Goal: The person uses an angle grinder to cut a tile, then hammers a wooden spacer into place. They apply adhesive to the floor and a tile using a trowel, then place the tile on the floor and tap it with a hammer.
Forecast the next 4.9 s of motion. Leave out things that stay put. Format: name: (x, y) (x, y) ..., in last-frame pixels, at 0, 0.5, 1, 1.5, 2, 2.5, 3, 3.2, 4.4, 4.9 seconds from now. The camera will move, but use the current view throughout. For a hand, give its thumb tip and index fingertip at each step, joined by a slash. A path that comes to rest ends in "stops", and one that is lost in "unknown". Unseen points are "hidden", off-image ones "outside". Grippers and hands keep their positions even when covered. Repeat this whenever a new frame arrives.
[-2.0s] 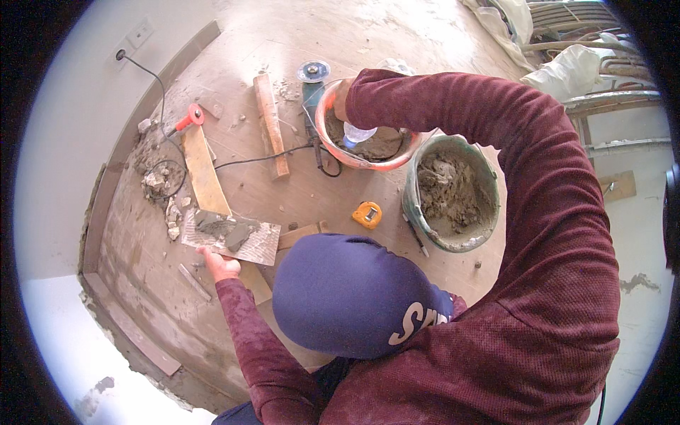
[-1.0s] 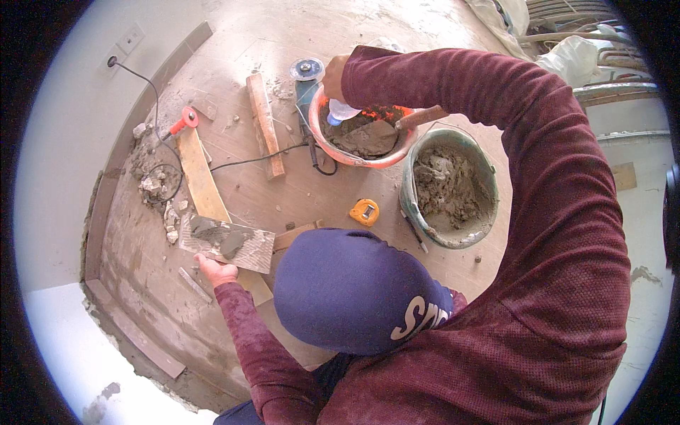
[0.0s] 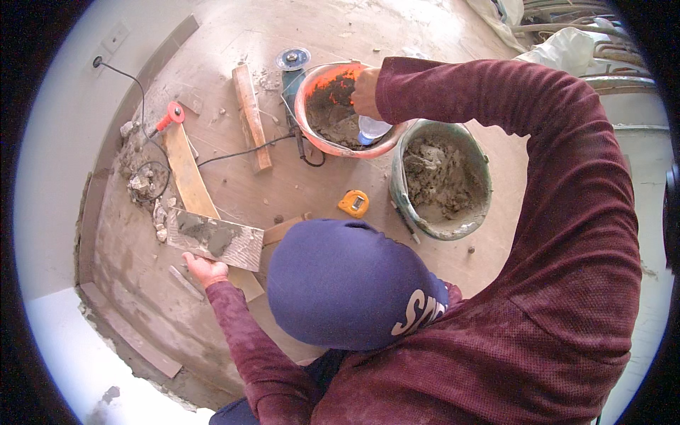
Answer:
rectangular tile with mortar: (215, 239) (202, 226) (269, 165) (292, 157) (295, 155) (294, 156) (295, 154) (293, 157) (278, 155) (263, 111)
clear water bottle with blue cap: (373, 126) (402, 80) (438, 98) (444, 105) stops
steel trowel with wooden handle: (348, 132) (348, 132) (348, 132) (363, 127) (367, 96) (359, 108) (348, 112) (354, 108) (389, 113) (357, 82)
left hand: (180, 252)/(192, 236) (173, 237)/(184, 221) (217, 162)/(245, 139) (237, 152)/(279, 126) (236, 154)/(276, 129) (236, 155)/(277, 128) (238, 154)/(281, 127) (235, 156)/(277, 129) (217, 163)/(255, 118) (196, 141)/(224, 86)
right hand: (380, 103)/(380, 102) (426, 90)/(414, 64) (434, 116)/(437, 100) (412, 114)/(413, 109) (407, 106)/(406, 99) (404, 115)/(398, 111) (387, 111)/(385, 106) (400, 108)/(397, 102) (441, 119)/(442, 113) (429, 150)/(426, 120)

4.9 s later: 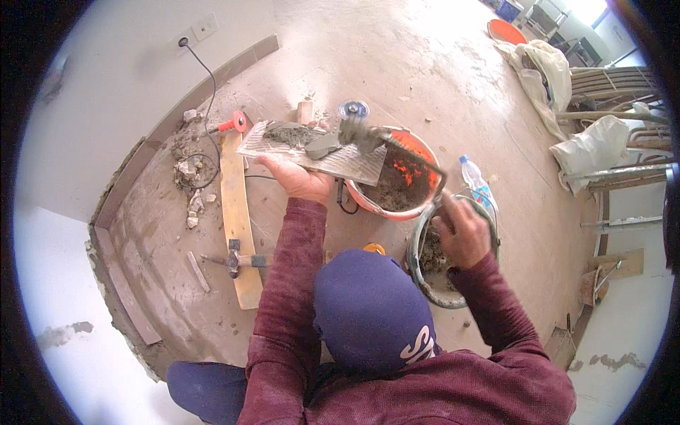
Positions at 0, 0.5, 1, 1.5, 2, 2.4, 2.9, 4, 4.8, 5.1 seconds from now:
rectangular tile with mortar: (312, 150) (304, 137) (268, 135) (295, 132) (283, 181) (251, 229) (225, 229) (210, 254) (200, 259) (228, 261)
steel trowel with wooden handle: (395, 147) (414, 163) (372, 166) (423, 169) (322, 192) (267, 213) (272, 208) (242, 246) (239, 220) (217, 222)
left hand: (251, 156)/(286, 118) (237, 147)/(272, 108) (218, 154)/(252, 110) (233, 140)/(274, 99) (239, 160)/(278, 142) (208, 217)/(236, 199) (181, 224)/(212, 194) (172, 253)/(196, 222) (162, 261)/(180, 232) (188, 259)/(203, 236)
right hand: (443, 220)/(445, 192) (444, 217)/(449, 199) (452, 210)/(443, 196) (498, 199)/(489, 198) (415, 180)/(407, 163) (330, 175)/(327, 159) (354, 173)/(348, 162) (291, 211)/(290, 187) (293, 179)/(298, 165) (258, 181)/(251, 165)

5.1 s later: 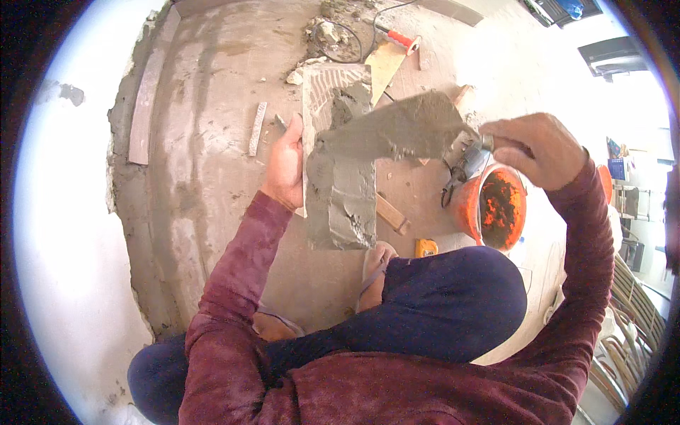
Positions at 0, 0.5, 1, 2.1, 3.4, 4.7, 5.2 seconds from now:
rectangular tile with mortar: (339, 159) (335, 176) (339, 182) (349, 197) (336, 151) (339, 149) (380, 162)
steel trowel with wooden handle: (404, 129) (397, 113) (399, 87) (368, 118) (499, 212) (484, 219) (488, 214)
left hand: (289, 117)/(337, 112) (291, 126)/(361, 139) (296, 124)/(369, 134) (310, 129)/(378, 146) (314, 113)/(349, 121) (314, 111)/(350, 118) (361, 122)/(395, 136)
right hand: (500, 156)/(491, 130) (482, 128)/(471, 122) (468, 150)/(474, 126) (472, 174)/(453, 154) (512, 239)/(511, 236) (497, 236)/(502, 244) (508, 245)/(512, 253)

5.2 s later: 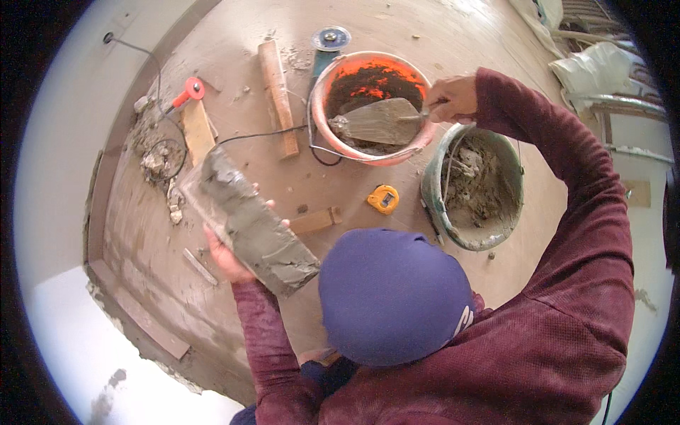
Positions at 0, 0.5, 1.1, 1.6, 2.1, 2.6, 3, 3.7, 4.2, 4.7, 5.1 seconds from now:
rectangular tile with mortar: (248, 221) (254, 234) (252, 291) (271, 285) (186, 276) (189, 280) (184, 278) (195, 264) (216, 310) (222, 250) (296, 158)
steel trowel with wooden handle: (382, 121) (293, 89) (240, 149) (240, 124) (191, 187) (211, 258) (184, 227) (241, 254) (170, 227) (299, 56) (393, 100)
left hand: (203, 228)/(235, 190) (201, 218)/(239, 182) (189, 275)/(210, 243) (202, 294)/(222, 261) (155, 299)/(167, 245) (160, 301)/(159, 255) (152, 306)/(152, 254) (165, 287)/(162, 250) (185, 326)/(187, 289) (182, 264)/(209, 219) (245, 152)/(291, 131)
right hand: (434, 123)/(449, 121) (407, 123)/(385, 87) (319, 92)/(279, 86) (263, 52)/(226, 46) (280, 160)/(272, 153) (264, 237)/(271, 218) (259, 178)/(220, 188) (263, 218)/(248, 194) (192, 178)/(190, 180) (409, 24)/(395, 3) (418, 94)/(422, 90)

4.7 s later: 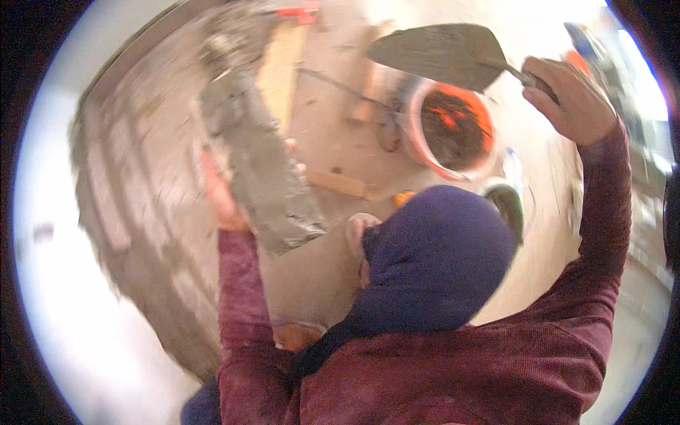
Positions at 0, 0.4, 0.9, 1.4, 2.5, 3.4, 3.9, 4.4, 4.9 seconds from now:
rectangular tile with mortar: (258, 161) (372, 126) (377, 132) (376, 130) (285, 144) (241, 148) (311, 124) (382, 139) (381, 139)
steel trowel with wooden handle: (446, 55) (462, 130) (461, 149) (450, 143) (335, 102) (350, 107) (513, 118) (457, 127) (446, 137)
left hand: (204, 151)/(265, 125) (338, 90)/(379, 102) (347, 100)/(376, 102) (343, 96)/(373, 101) (196, 113)/(236, 86) (154, 139)/(186, 89) (262, 92)/(302, 78) (353, 103)/(384, 109) (351, 103)/(383, 108)
right hand: (532, 91)/(528, 73) (483, 137)/(486, 136) (482, 148)/(485, 145) (480, 147)/(483, 146) (396, 140)/(394, 118) (413, 135)/(410, 123) (566, 172)/(564, 158) (474, 134)/(480, 132) (475, 147)/(478, 147)

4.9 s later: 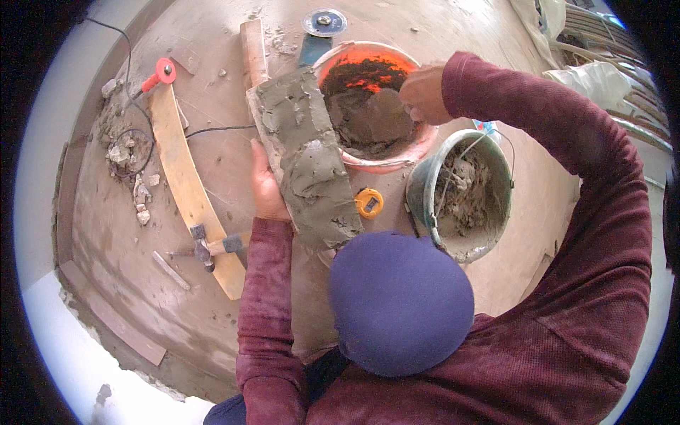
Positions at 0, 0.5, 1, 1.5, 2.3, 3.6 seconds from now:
rectangular tile with mortar: (306, 159) (307, 157) (306, 157) (301, 158) (303, 156) (163, 279)
steel trowel with wooden handle: (382, 115) (384, 119) (381, 124) (387, 129) (385, 123) (268, 103)
left hand: (254, 142)/(292, 123) (254, 140)/(292, 121) (255, 138)/(293, 121) (249, 141)/(285, 123) (256, 140)/(297, 124) (98, 301)/(101, 254)
right hand: (422, 111)/(427, 108) (419, 122)/(425, 114) (422, 128)/(433, 122) (435, 128)/(451, 125) (437, 128)/(453, 134) (354, 151)/(351, 133)

